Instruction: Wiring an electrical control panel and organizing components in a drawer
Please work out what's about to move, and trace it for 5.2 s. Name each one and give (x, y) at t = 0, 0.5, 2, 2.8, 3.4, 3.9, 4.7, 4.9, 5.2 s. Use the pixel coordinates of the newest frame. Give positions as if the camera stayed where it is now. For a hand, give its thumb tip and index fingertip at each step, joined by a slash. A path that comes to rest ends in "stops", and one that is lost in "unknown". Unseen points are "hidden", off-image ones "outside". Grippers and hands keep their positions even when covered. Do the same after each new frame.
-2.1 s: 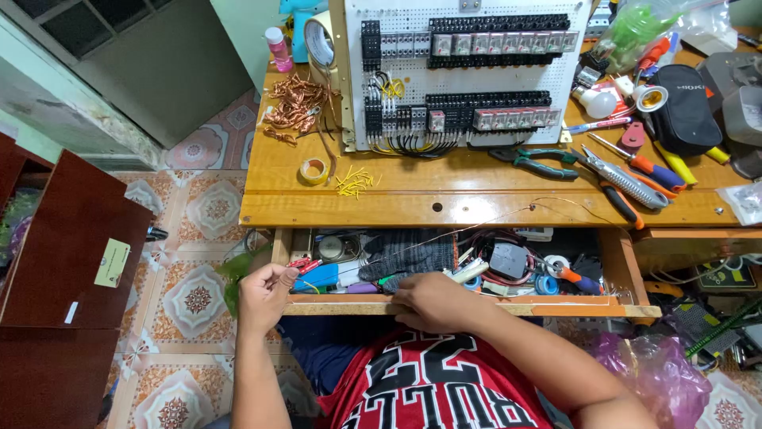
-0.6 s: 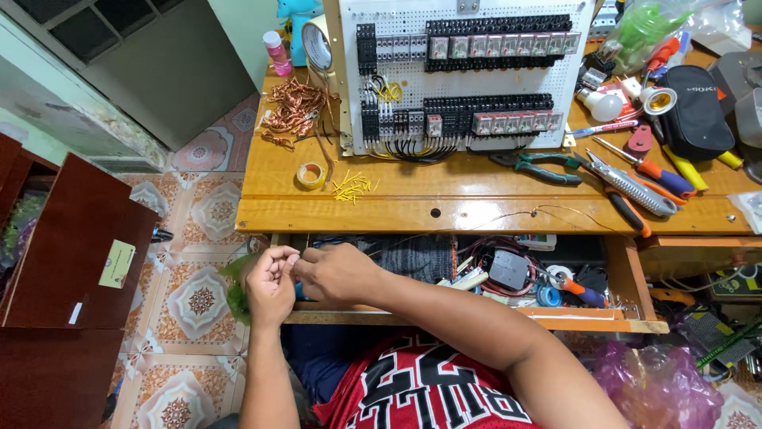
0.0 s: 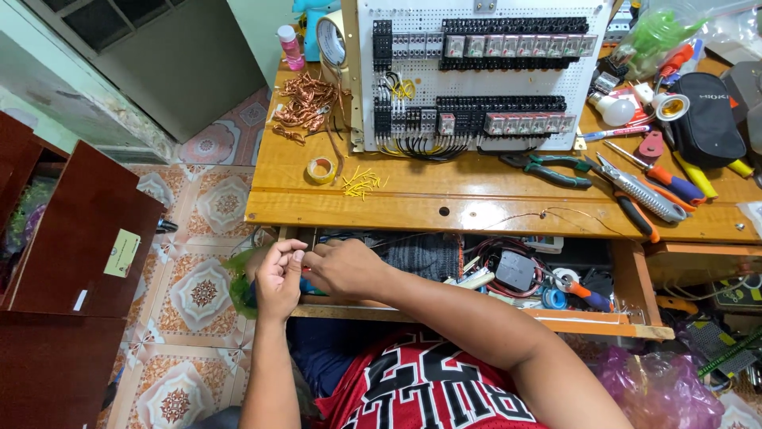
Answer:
long thin copper wire: (476, 229) (475, 228) (426, 240) (432, 238) (430, 239) (439, 238) stops
short yellow insulation sleeve: hidden hidden (264, 258) (296, 255) (295, 259) hidden hidden hidden hidden
left hand: (296, 250)/(304, 244) (299, 251)/(296, 246) (243, 247)/(231, 250) (289, 263)/(277, 247) (293, 259)/(290, 258) (299, 272)/(293, 272) (295, 268)/(289, 269) stops
right hand: (308, 272)/(314, 266) (304, 291)/(313, 286) (266, 320)/(279, 318) (304, 257)/(307, 243) (302, 266)/(313, 266) (298, 273)/(302, 281) (293, 284)/(299, 273) stops

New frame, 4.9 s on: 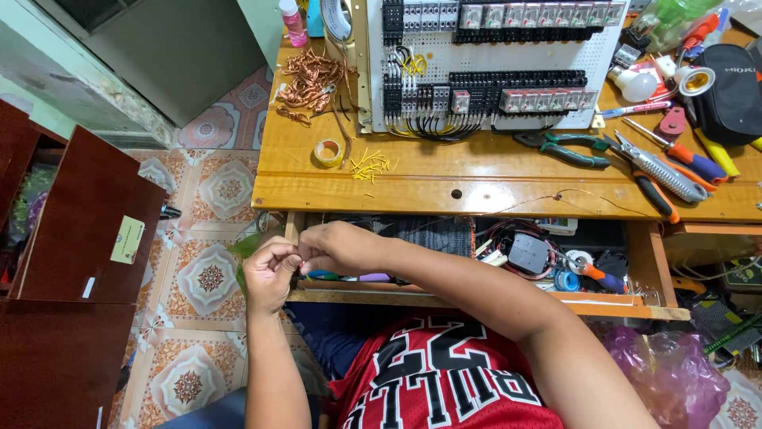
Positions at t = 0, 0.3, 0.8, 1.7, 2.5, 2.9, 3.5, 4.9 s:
long thin copper wire: (452, 220) (453, 220) (441, 224) (438, 219) (441, 220) (441, 221) (436, 223) (417, 235)
short yellow insulation sleeve: hidden hidden (297, 257) (292, 254) (296, 234) (304, 227) (302, 245) (257, 247)
left hand: (298, 251)/(296, 255) (299, 249)/(298, 252) (290, 239)/(291, 244) (292, 238)/(291, 243) (280, 239)/(285, 238) (292, 240)/(299, 238) (305, 261)/(309, 258) (250, 263)/(258, 260)
right hand: (301, 271)/(306, 259) (300, 270)/(307, 258) (304, 313)/(308, 305) (301, 267)/(309, 238) (302, 242)/(315, 238) (301, 250)/(313, 242) (308, 260)/(318, 255) (261, 266)/(273, 259)

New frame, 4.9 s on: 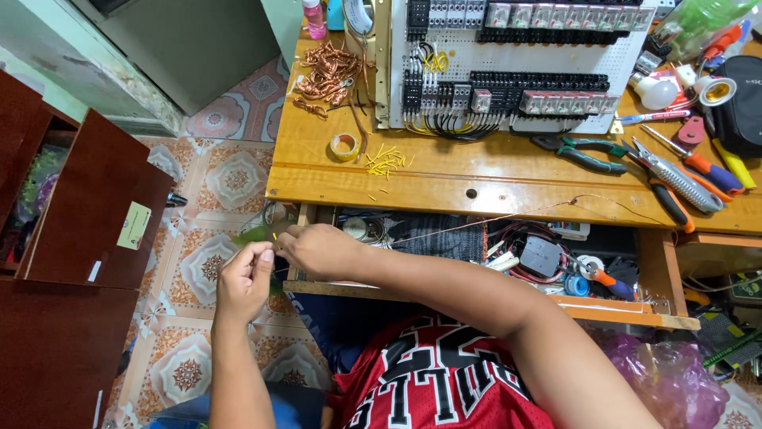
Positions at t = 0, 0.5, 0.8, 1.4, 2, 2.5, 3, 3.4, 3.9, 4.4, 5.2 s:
long thin copper wire: (435, 232) (430, 235) (429, 232) (384, 239) (447, 225) (412, 230) (426, 237) (430, 229) (474, 214) (512, 209) (504, 227)
short yellow insulation sleeve: (275, 237) (251, 237) (237, 236) (210, 236) (190, 261) (139, 277) (87, 292) (39, 247) (381, 93) hidden hidden
left hand: (268, 252)/(275, 250) (268, 256)/(276, 246) (256, 246)/(261, 240) (206, 242)/(222, 254) (201, 259)/(192, 263) (200, 241)/(205, 246) (107, 272)/(107, 278) (54, 247)/(56, 241) (378, 101)/(373, 100) (378, 145)/(379, 140) (369, 269)/(378, 234)
right hand: (279, 256)/(290, 250) (271, 256)/(286, 252) (256, 250)/(270, 252) (301, 196)/(319, 194) (314, 192)/(312, 186) (256, 256)/(262, 253) (269, 264)/(275, 267) (271, 277)/(279, 274) (330, 301)/(338, 297) (355, 321)/(364, 315) (373, 261)/(369, 253)

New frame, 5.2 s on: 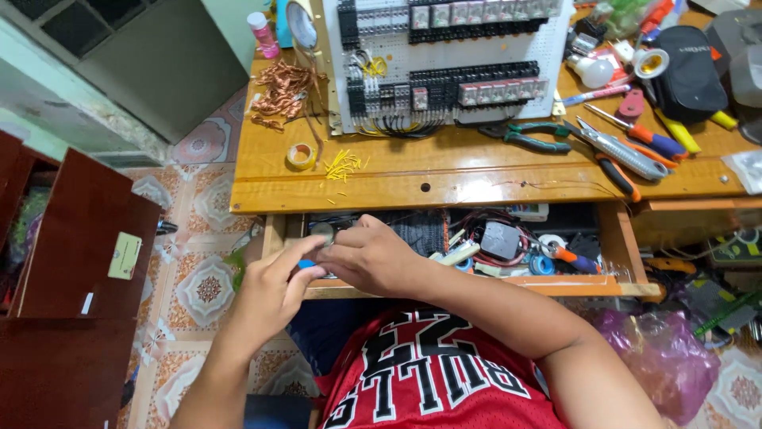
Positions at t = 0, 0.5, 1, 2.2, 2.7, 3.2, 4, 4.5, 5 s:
long thin copper wire: (446, 218) (382, 192) (385, 216) (396, 173) (467, 138) (454, 156) (444, 150) (438, 172) (407, 170)
left hand: (322, 273)/(327, 239) (191, 279)/(206, 270) (169, 260)/(180, 259) (324, 195)/(330, 194) (437, 154)/(446, 155) (429, 152)/(432, 131) (412, 152)/(425, 134) (434, 170)/(441, 146) (395, 152)/(400, 122)
right hand: (325, 264)/(321, 258) (515, 182)/(508, 167) (525, 165)/(529, 168) (566, 179)/(571, 157) (496, 127)/(488, 127) (470, 140)/(469, 141) (468, 146)/(464, 144) (453, 179)/(446, 179) (438, 183)/(431, 178)

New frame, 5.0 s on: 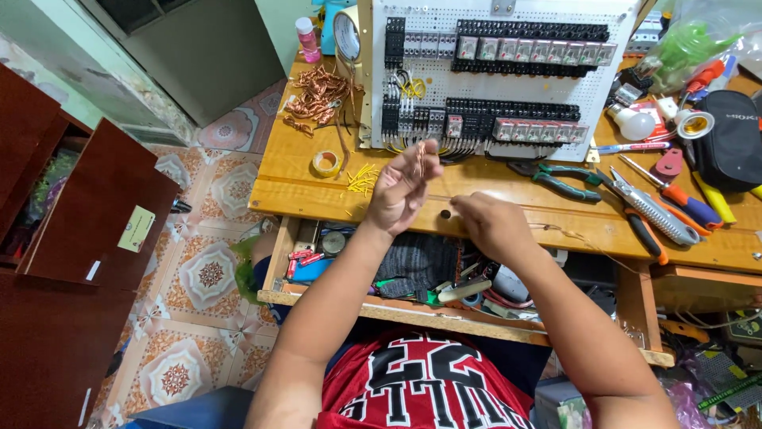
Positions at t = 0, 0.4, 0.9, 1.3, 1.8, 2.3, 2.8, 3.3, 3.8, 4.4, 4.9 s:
long thin copper wire: (433, 191) (443, 197) (436, 197) (439, 197) (478, 198) (456, 200) (470, 201) (439, 189) (442, 159) (448, 161) (469, 203)
left hand: (425, 171)/(434, 143) (443, 172)/(448, 148) (408, 151)/(434, 150) (436, 164)/(437, 146) (458, 202)/(473, 195) (457, 182)/(463, 166) (460, 201)/(469, 200) (438, 169)/(443, 151) (432, 165)/(443, 154) (436, 170)/(448, 156) (467, 203)/(476, 205)
right hand: (462, 208)/(455, 202) (463, 218)/(458, 215) (456, 237)/(456, 238) (455, 239)/(456, 240) (495, 184)/(493, 179) (465, 214)/(455, 208) (505, 181)/(505, 182) (454, 215)/(450, 214) (472, 199)/(470, 195) (471, 198)/(470, 196) (473, 204)/(471, 193)

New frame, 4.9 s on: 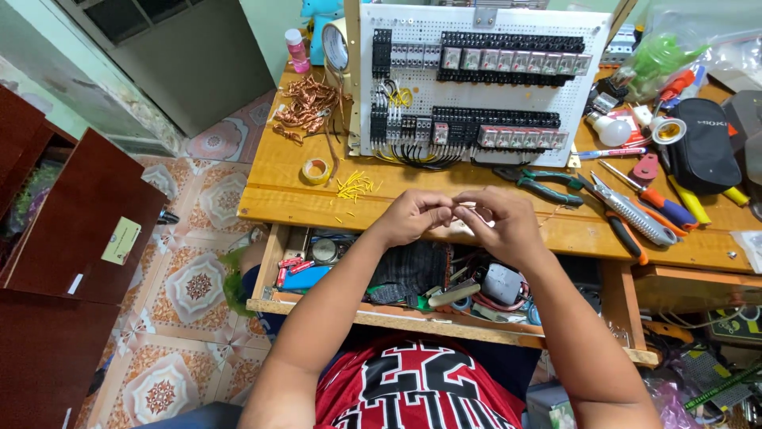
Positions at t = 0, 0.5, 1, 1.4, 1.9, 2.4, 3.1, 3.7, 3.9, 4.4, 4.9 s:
long thin copper wire: (455, 207) (450, 210) (456, 214) (451, 197) (444, 178) (426, 180) (449, 216) (434, 228) (438, 214) (453, 199) (447, 189)
left hand: (453, 207)/(461, 210) (451, 211)/(442, 184) (448, 220)/(446, 182) (451, 196)/(439, 176) (447, 185)/(456, 180) (436, 183)/(443, 174) (450, 219)/(454, 185) (438, 232)/(458, 184) (441, 220)/(456, 184) (447, 199)/(456, 201) (434, 189)/(443, 190)
right hand: (458, 208)/(456, 198) (460, 206)/(456, 197) (452, 218)/(450, 210) (456, 199)/(458, 199) (457, 188)/(458, 187) (437, 194)/(439, 195) (450, 221)/(447, 183) (443, 233)/(436, 222) (447, 218)/(443, 214) (461, 199)/(458, 193) (467, 211)/(465, 193)

